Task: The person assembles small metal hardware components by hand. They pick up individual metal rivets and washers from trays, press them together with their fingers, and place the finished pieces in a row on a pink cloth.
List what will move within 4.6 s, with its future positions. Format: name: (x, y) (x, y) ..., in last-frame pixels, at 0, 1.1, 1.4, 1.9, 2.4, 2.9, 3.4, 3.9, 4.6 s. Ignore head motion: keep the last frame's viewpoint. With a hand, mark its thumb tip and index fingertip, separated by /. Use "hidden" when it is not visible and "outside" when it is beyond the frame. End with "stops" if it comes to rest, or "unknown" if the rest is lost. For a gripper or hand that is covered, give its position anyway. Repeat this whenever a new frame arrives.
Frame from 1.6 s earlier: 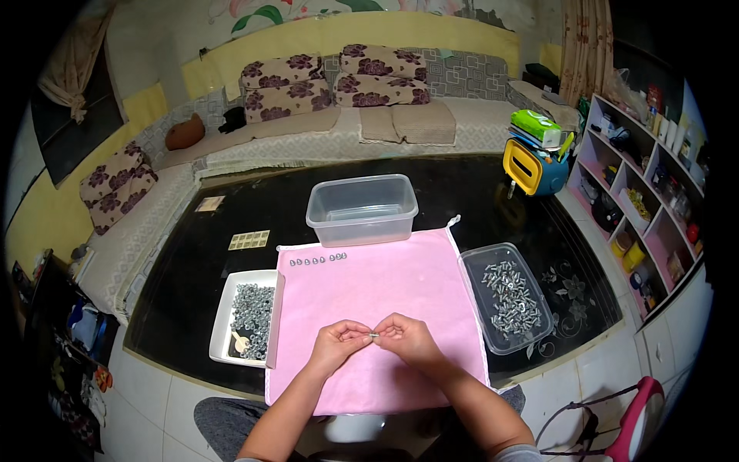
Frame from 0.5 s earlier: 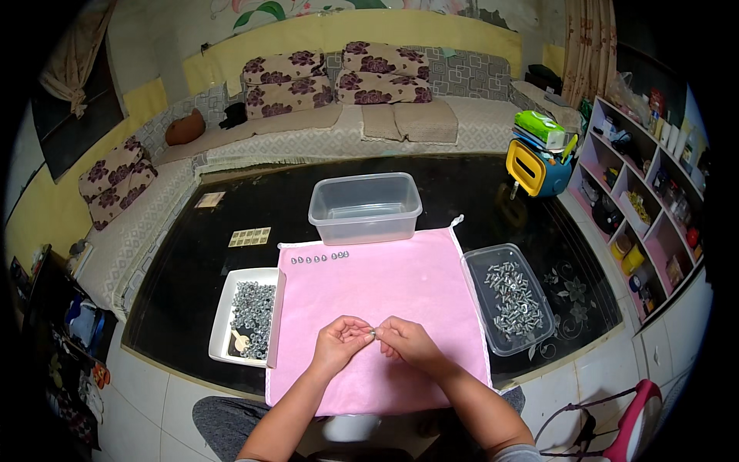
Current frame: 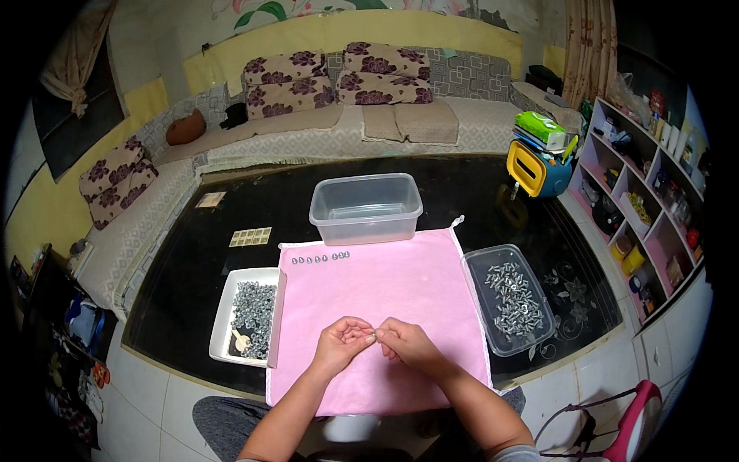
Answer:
right hand: (381, 328)/(384, 346) (380, 328)/(378, 334) (378, 329)/(378, 331) (379, 329)/(379, 333) (379, 328)/(377, 334) (378, 329)/(377, 334) (378, 326)/(375, 330) (378, 324)/(376, 336) (379, 324)/(378, 338)

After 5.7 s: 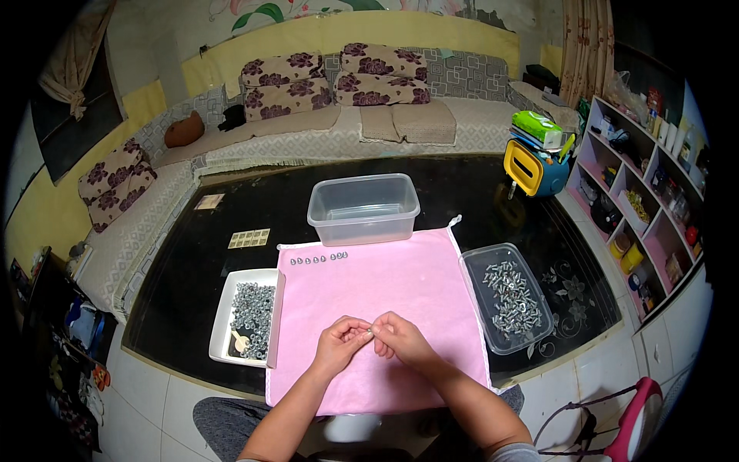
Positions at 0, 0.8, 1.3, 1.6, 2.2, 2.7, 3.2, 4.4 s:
small metal bolt with nut: (372, 330) (371, 331) (372, 331) (375, 328) (361, 285) (352, 253) stops
left hand: (371, 335)/(370, 328) (370, 335)/(369, 328) (371, 334)/(370, 328) (373, 331)/(371, 327) (355, 254)/(350, 252) (361, 287)/(356, 282) (361, 328)/(361, 323) (360, 328)/(360, 324)
right hand: (378, 321)/(376, 337) (376, 322)/(374, 339) (378, 321)/(376, 340) (387, 320)/(381, 330) (392, 333)/(393, 331) (417, 316)/(416, 311) (505, 298)/(511, 287) (495, 297)/(498, 291)

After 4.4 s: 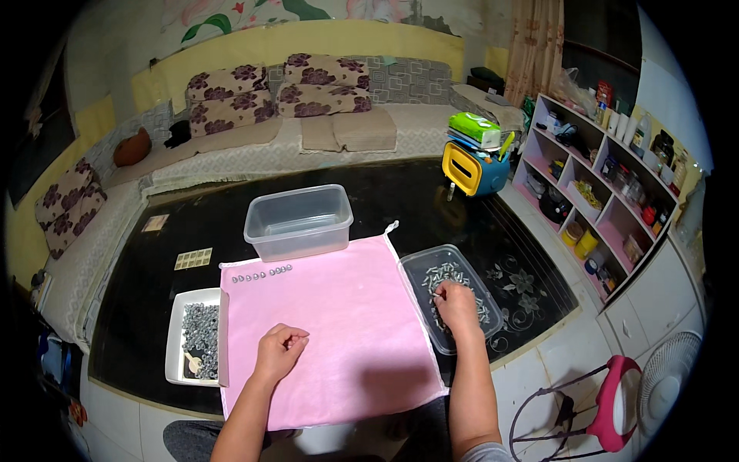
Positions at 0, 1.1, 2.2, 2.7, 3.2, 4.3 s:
small metal bolt: (435, 296) (351, 327) (319, 343) stops
left hand: (305, 340)/(305, 337) (209, 358)/(206, 354) (316, 347)/(319, 338) stops
right hand: (439, 298)/(441, 292) (354, 330)/(356, 326) (321, 343)/(323, 340) (323, 343)/(320, 338) (323, 341)/(321, 342) (319, 337)/(324, 355)

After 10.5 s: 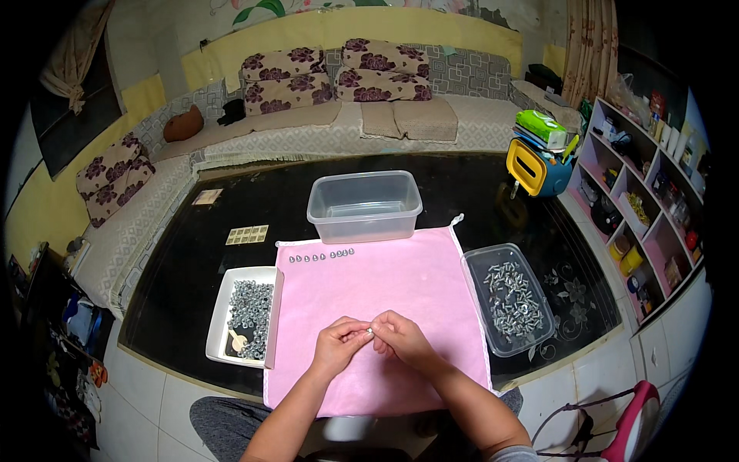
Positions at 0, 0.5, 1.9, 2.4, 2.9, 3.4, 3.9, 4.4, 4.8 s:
small metal bolt: (371, 330) (372, 330) (373, 334) (372, 336) (355, 258) (356, 254) stops
small metal nut: (369, 330) (371, 330) (372, 334) (371, 336) (352, 258) (355, 255) stops
left hand: (371, 334)/(372, 327) (371, 335)/(371, 328) (372, 336)/(373, 330) (372, 339)/(372, 334) (354, 264)/(353, 257) (356, 251)/(353, 248) (371, 302)/(367, 291) (362, 333)/(362, 324) (363, 333)/(362, 325)
right hand: (377, 322)/(376, 339) (376, 320)/(377, 338) (377, 322)/(379, 343) (374, 327)/(376, 343) (408, 318)/(413, 319) (409, 328)/(414, 327) (470, 295)/(471, 294) (497, 297)/(500, 287) (498, 298)/(497, 293)

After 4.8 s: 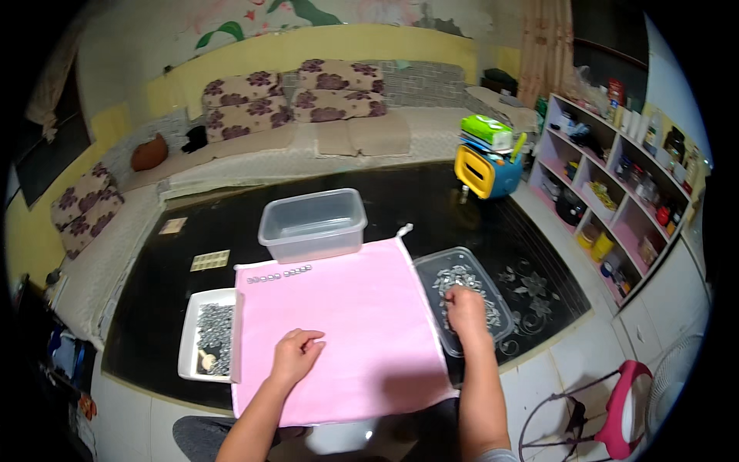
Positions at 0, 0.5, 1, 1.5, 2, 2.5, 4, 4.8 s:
small metal bolt: (446, 300) (400, 308) (363, 340) (362, 345) (356, 346) (335, 345) (333, 338) (335, 338)
small metal nut: hidden hidden hidden hidden hidden (313, 342) (330, 337) (332, 337)
left hand: (322, 345)/(320, 337) (321, 348)/(321, 339) (214, 358)/(212, 350) (222, 360)/(218, 360) (218, 349)/(214, 350) (306, 341)/(312, 335) (327, 340)/(330, 332) (329, 340)/(331, 335)
right hand: (453, 301)/(451, 296) (406, 306)/(406, 306) (368, 338)/(364, 336) (365, 345)/(365, 343) (355, 348)/(361, 346) (335, 346)/(337, 344) (336, 336)/(336, 337) (337, 339)/(336, 335)

